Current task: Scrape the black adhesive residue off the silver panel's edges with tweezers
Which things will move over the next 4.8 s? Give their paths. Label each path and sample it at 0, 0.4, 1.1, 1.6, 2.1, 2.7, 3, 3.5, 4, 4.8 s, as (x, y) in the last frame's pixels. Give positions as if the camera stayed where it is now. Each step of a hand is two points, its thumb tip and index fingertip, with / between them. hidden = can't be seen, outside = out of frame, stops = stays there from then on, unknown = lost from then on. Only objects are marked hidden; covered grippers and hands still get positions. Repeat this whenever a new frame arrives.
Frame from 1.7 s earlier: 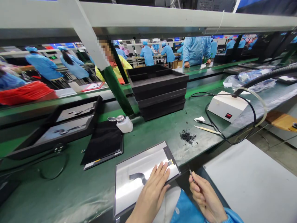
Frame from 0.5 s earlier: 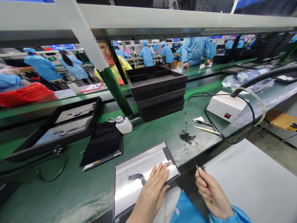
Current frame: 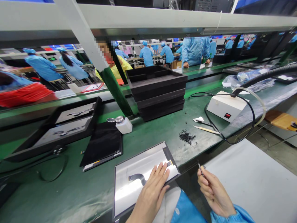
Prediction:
metal tweezers: (202, 173) (204, 172) (184, 176) (187, 172) (188, 172) (183, 181) (181, 182) (180, 182) (183, 183) (186, 182)
left hand: (165, 184)/(172, 169) (165, 184)/(171, 168) (175, 173)/(178, 174) (170, 170)/(174, 176) (171, 170)/(175, 176) (172, 165)/(172, 170) (170, 175)/(172, 182) (167, 179)/(171, 163) stops
right hand: (202, 166)/(198, 174) (203, 164)/(200, 173) (183, 177)/(186, 182) (185, 173)/(185, 178) (187, 171)/(184, 173) (181, 177)/(181, 184) (180, 180)/(181, 183) (181, 180)/(181, 189) (185, 176)/(180, 187) (187, 174)/(182, 186)

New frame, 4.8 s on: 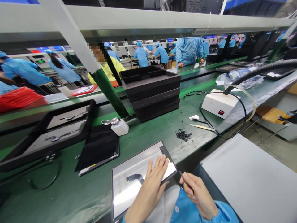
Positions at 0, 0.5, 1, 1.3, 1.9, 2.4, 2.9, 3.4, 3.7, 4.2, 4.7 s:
left hand: (163, 177)/(169, 162) (163, 177)/(169, 161) (163, 177)/(169, 162) (163, 177)/(168, 161) (170, 171)/(173, 171) (170, 170)/(173, 173) (169, 176)/(173, 165) stops

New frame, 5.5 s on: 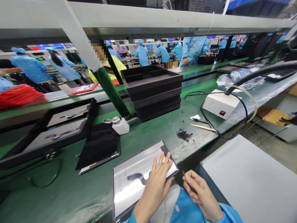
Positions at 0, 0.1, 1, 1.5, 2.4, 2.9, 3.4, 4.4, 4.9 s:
metal tweezers: (187, 180) (186, 181) (182, 177) (182, 180) (183, 183) (181, 178) (182, 181) stops
right hand: (185, 173)/(185, 181) (186, 173)/(182, 181) (182, 176)/(182, 184) (184, 174)/(180, 186) (183, 178)/(179, 186) (181, 177)/(182, 189) (183, 178)/(179, 186) (183, 177)/(181, 187) (185, 174)/(181, 186)

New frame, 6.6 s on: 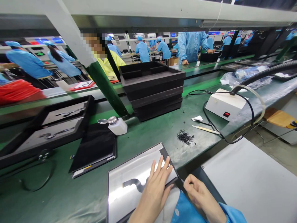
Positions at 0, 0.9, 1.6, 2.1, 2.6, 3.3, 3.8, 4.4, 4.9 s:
silver display panel with ribbon cable: (140, 183) (142, 182) (144, 181) (135, 183) (133, 185) stops
metal tweezers: (183, 182) (184, 180) (183, 181) (177, 193) (176, 192) (176, 191) (177, 192) (177, 192) (176, 190)
left hand: (169, 180)/(174, 167) (169, 180)/(174, 167) (166, 182)/(174, 168) (154, 193)/(169, 177) stops
right hand: (185, 180)/(187, 189) (184, 179)/(188, 186) (184, 177)/(183, 189) (177, 191)/(183, 202) (178, 189)/(180, 200) (177, 188)/(179, 200) (176, 191)/(181, 199) (174, 190)/(182, 197) (175, 188)/(182, 195)

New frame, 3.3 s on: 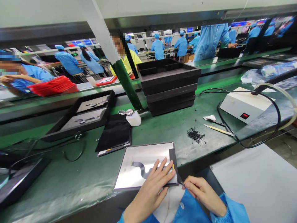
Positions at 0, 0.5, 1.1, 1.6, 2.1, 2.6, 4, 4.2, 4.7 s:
metal tweezers: (183, 184) (184, 185) (183, 184) (183, 182) (184, 181) (185, 178) (181, 125) (175, 123) (179, 127)
pale bamboo tweezers: (219, 130) (219, 130) (219, 130) (219, 130) (219, 130) (219, 130) (214, 127) (210, 121) hidden
right hand: (183, 181)/(184, 193) (182, 183)/(187, 192) (181, 182)/(188, 190) (182, 180)/(188, 188) (183, 179)/(188, 187) (185, 174)/(189, 182) (213, 124)/(212, 126) (210, 124)/(207, 130) (196, 133)/(191, 136)

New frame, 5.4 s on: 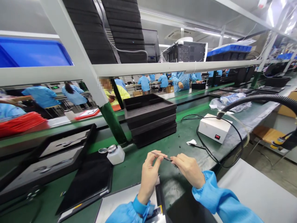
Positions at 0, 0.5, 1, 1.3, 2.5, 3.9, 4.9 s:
metal tweezers: (162, 157) (150, 150) (166, 154) (166, 156) (163, 155) (165, 155) outside
left hand: (163, 155)/(165, 157) (154, 149)/(157, 150) (168, 154)/(170, 154) (166, 154)/(168, 155) (162, 154)/(164, 155) (160, 153)/(162, 154) outside
right hand: (173, 161)/(170, 160) (187, 159)/(184, 162) (176, 155)/(176, 160) (178, 158)/(180, 164) (180, 157)/(179, 162) (184, 157)/(183, 160) outside

